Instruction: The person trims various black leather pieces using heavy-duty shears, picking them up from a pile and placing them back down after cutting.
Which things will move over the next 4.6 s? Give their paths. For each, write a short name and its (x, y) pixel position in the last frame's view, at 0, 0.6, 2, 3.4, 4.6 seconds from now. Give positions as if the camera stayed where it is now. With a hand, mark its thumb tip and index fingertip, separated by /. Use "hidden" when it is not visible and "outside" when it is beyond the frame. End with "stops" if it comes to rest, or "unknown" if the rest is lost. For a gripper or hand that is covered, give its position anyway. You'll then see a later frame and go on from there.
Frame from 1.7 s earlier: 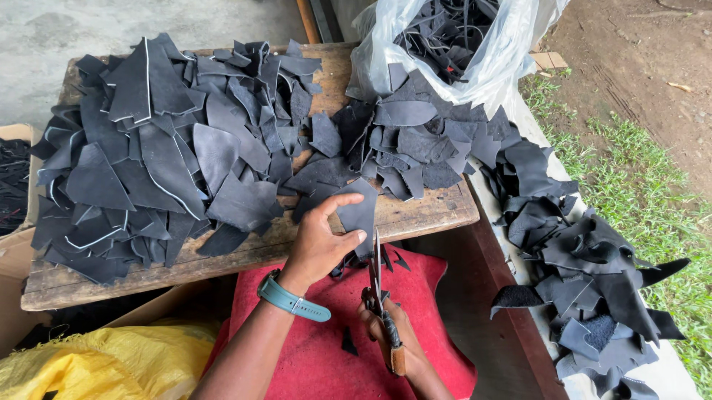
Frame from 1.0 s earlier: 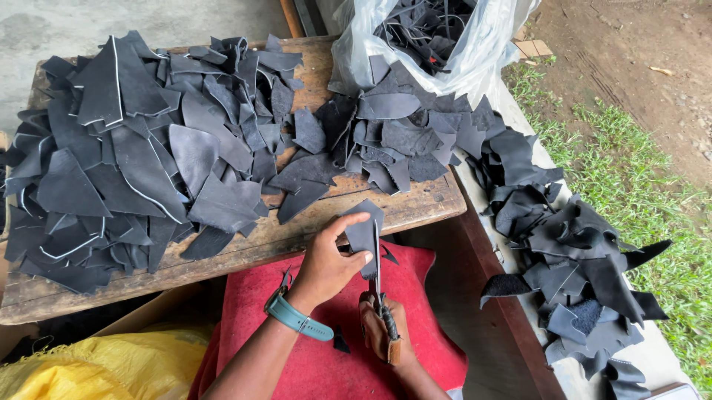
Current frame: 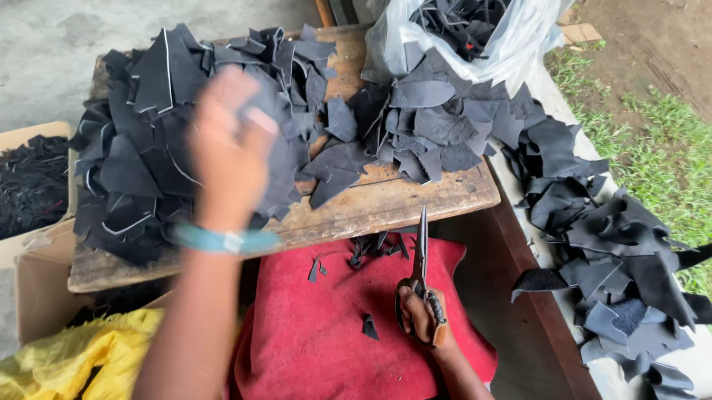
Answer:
heavy-duty shears: (419, 284) (420, 282) (442, 265) (397, 307) (397, 303)
tapered black leather piece: (256, 102) (202, 79) stops
leaf-shaped black leather piece: (422, 93) (422, 93) (374, 239) (369, 228) (379, 248)
left hand: (262, 121)/(244, 87) (378, 98)/(378, 81) (361, 227)/(344, 185) (375, 239)/(371, 188) (380, 252)/(378, 207)
right hand: (403, 290)/(408, 311) (406, 287)/(409, 307) (415, 273)/(411, 281) (391, 330)/(383, 323) (385, 314)/(385, 323)

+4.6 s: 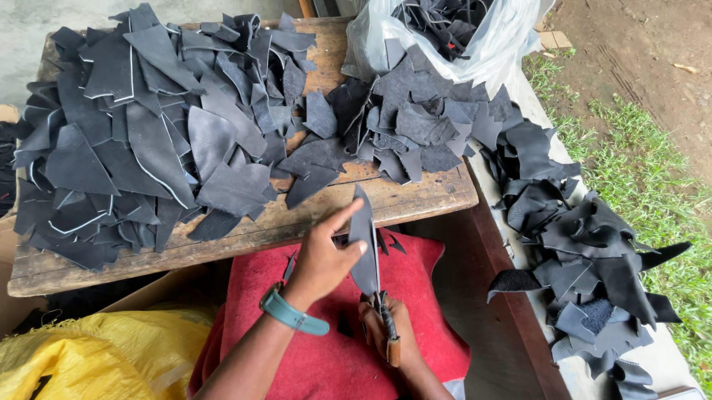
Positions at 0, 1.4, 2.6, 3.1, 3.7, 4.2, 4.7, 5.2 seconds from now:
heavy-duty shears: (378, 296) (390, 285) (407, 285) (417, 271) (399, 269) (387, 269) stops
leaf-shaped black leather piece: (363, 240) (384, 254) (113, 45) (97, 57) stops
long notched black leather piece: (395, 89) (395, 89) (395, 89) (395, 89) (412, 62) (348, 165) (330, 197) (329, 207)
left hand: (363, 244)/(363, 198) (382, 256)/(385, 207) (131, 45)/(116, 4) (307, 149)/(305, 127) (395, 83)/(393, 50) (338, 164)/(339, 133) (329, 218)/(316, 148) (328, 226)/(317, 165)
right hand: (366, 306)/(366, 315) (373, 291)/(368, 284) (395, 296)/(397, 314) (402, 280)/(403, 299) (385, 278)/(384, 287) (375, 280)/(376, 287) stops

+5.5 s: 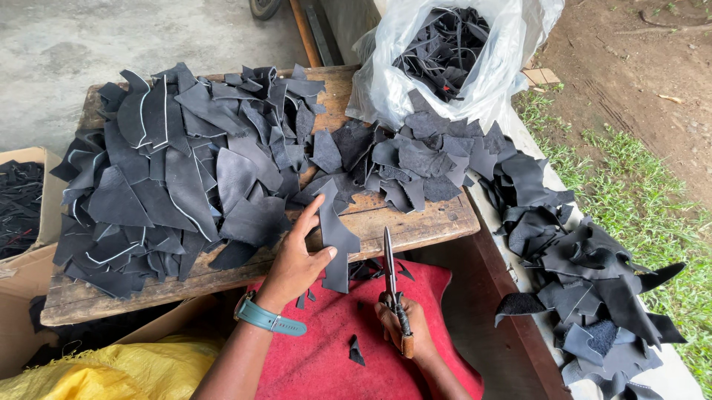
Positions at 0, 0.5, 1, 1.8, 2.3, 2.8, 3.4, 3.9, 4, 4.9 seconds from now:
heavy-duty shears: (393, 298) (393, 297) (390, 297) (390, 296) (395, 299) (438, 283) (440, 220) (415, 279) (403, 285) (397, 298)
long notched black leather piece: (336, 236) (339, 239) (352, 231) (359, 251) (375, 283) (377, 264) (385, 270) (352, 248) (356, 246) (337, 217)
left hand: (333, 250)/(321, 195) (332, 254)/(320, 196) (343, 246)/(330, 186) (348, 261)/(345, 198) (362, 286)/(368, 226) (355, 258)/(339, 218) (363, 326)/(381, 317) (364, 300)/(368, 257) (364, 295)/(369, 256) (356, 265)/(351, 232)
right hand: (377, 304)/(383, 317) (377, 306)/(381, 316) (375, 309)/(380, 318) (377, 313)/(375, 308) (380, 303)/(384, 318) (409, 293)/(406, 292) (409, 234)/(410, 235) (391, 290)/(382, 292) (377, 301)/(372, 304) (374, 310)/(377, 326)

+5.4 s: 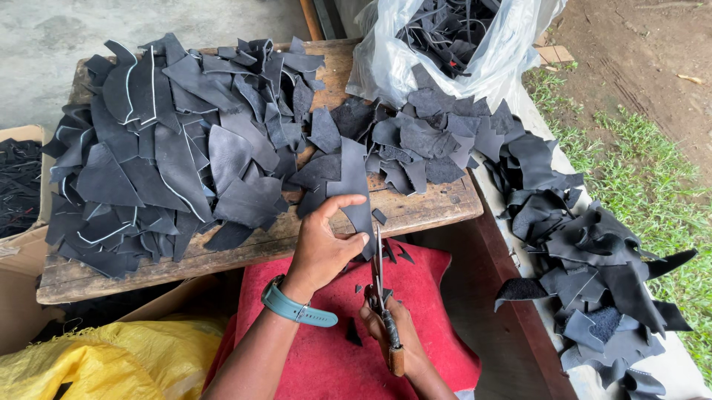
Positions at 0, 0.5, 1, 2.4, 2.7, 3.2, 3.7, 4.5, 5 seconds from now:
heavy-duty shears: (379, 298) (382, 302) (404, 284) (414, 292) (415, 285) (418, 278) (418, 280) (414, 284) (411, 283)
long notched black leather piece: (353, 189) (356, 193) (362, 244) (161, 68) stops
triangular black leather piece: (311, 200) (311, 200) (311, 200) (311, 200) (311, 200) (332, 188) (334, 169) (333, 204) (380, 197)
left hand: (363, 235)/(362, 200) (366, 238)/(365, 202) (366, 241)/(366, 217) (175, 92)/(134, 49) (253, 124)/(243, 116) (321, 198)/(305, 193) (353, 188)/(351, 180) (329, 198)/(325, 176) (377, 225)/(378, 171)
right hand: (362, 310)/(369, 314) (363, 310)/(367, 327) (382, 297)/(378, 310) (396, 294)/(398, 313) (398, 291)/(400, 310) (399, 285)/(402, 301) (401, 287)/(406, 305) (392, 289)/(397, 310) (390, 289)/(395, 310)

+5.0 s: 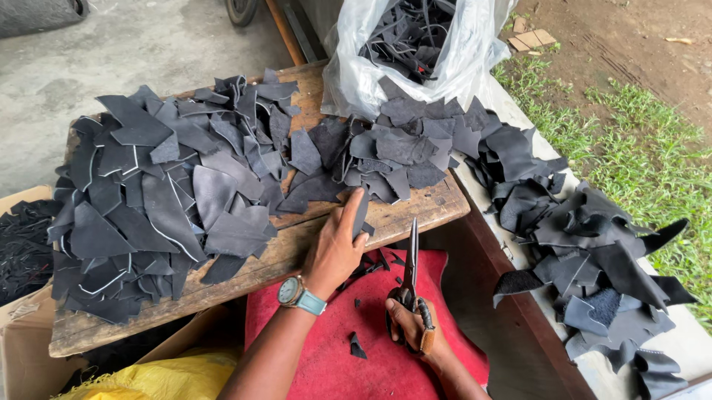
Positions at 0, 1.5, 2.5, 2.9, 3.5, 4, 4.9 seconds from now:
heavy-duty shears: (408, 291) (411, 290) (398, 305) (370, 311) (371, 312) (378, 320) (380, 321)
triangular black leather piece: (359, 211) (312, 202) (307, 203) (312, 208) (330, 227) (338, 236) (348, 248)
left hand: (363, 238)/(355, 186) (318, 223)/(308, 208) (312, 223)/(306, 192) (325, 235)/(312, 206) (339, 257)/(332, 230) (348, 265)/(341, 234) (357, 267)/(352, 235)
right hand: (388, 301)/(396, 321) (392, 298)/(399, 318) (378, 321)/(385, 327) (368, 340)/(360, 330) (365, 334)/(363, 333) (364, 329)/(370, 346) (367, 330)/(371, 345)

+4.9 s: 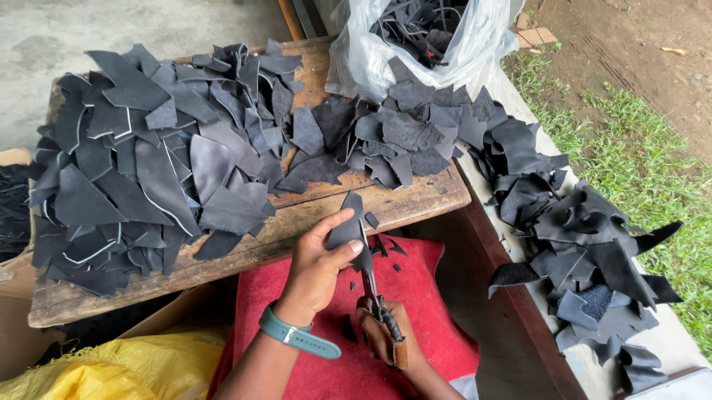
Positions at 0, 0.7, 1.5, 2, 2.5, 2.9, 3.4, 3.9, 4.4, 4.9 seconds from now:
heavy-duty shears: (376, 304) (379, 297) (402, 250) (407, 265) (416, 279) (424, 276) (422, 267) (427, 273) (416, 272) (383, 281)
triangular black leather piece: (350, 230) (361, 245) (350, 239) (342, 244) (121, 80) stops
small angular black leather piece: (307, 131) (307, 131) (307, 131) (307, 131) (307, 131) (307, 131) (307, 131) (321, 135) (296, 105) (319, 209)
left hand: (359, 249)/(355, 217) (366, 256)/(363, 223) (353, 246)/(357, 220) (332, 252)/(332, 229) (95, 86)/(69, 53) (372, 243)/(372, 212) (434, 340)/(424, 320) (302, 146)/(324, 123) (300, 120)/(291, 88) (326, 220)/(325, 197)
right hand: (363, 313)/(367, 328) (362, 303)/(366, 319) (373, 271)/(370, 270) (367, 278)/(372, 281) (387, 291)/(391, 296) (393, 285)/(395, 292) (397, 283)/(394, 289) (396, 280)/(397, 290) (387, 282)/(390, 285) (368, 292)/(376, 309)

